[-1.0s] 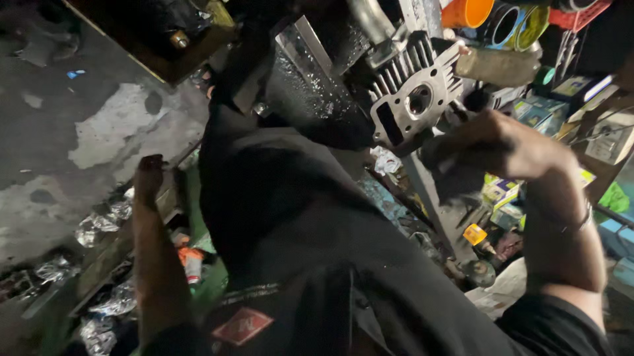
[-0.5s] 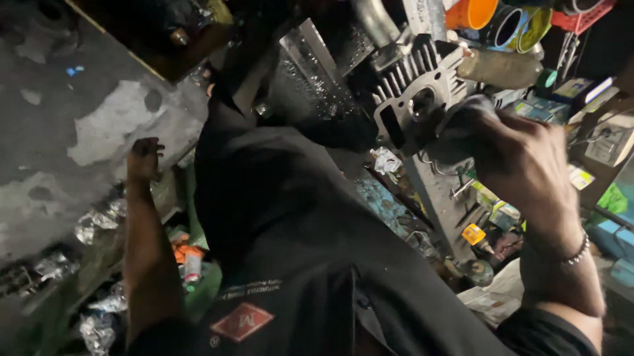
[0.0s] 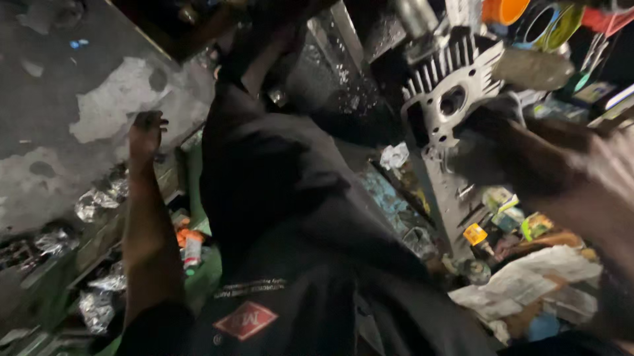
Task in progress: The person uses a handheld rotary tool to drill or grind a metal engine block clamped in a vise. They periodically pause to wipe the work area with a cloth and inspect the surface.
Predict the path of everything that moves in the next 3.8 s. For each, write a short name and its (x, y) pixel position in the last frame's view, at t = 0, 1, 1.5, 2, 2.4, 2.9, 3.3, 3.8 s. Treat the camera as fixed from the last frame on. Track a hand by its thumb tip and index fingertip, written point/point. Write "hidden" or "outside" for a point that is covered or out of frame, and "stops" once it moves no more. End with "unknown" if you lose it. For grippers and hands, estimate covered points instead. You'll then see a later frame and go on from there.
dirty gray cloth: (482, 138) (381, 218) (395, 204) (445, 129) (440, 102) (472, 119) (480, 110) (472, 93)
left hand: (161, 108)/(162, 105) (322, 204)/(336, 166) (409, 239)/(415, 222) (369, 198)/(370, 184) (375, 200)/(376, 184) (374, 195)/(379, 177) (380, 191)/(375, 176) (373, 202)/(393, 159)
right hand: (473, 156)/(456, 131) (411, 251)/(414, 235) (417, 224)/(431, 211) (440, 162)/(454, 129) (442, 133)/(450, 108) (482, 131)/(476, 109) (489, 137)/(489, 120) (503, 127)/(481, 108)

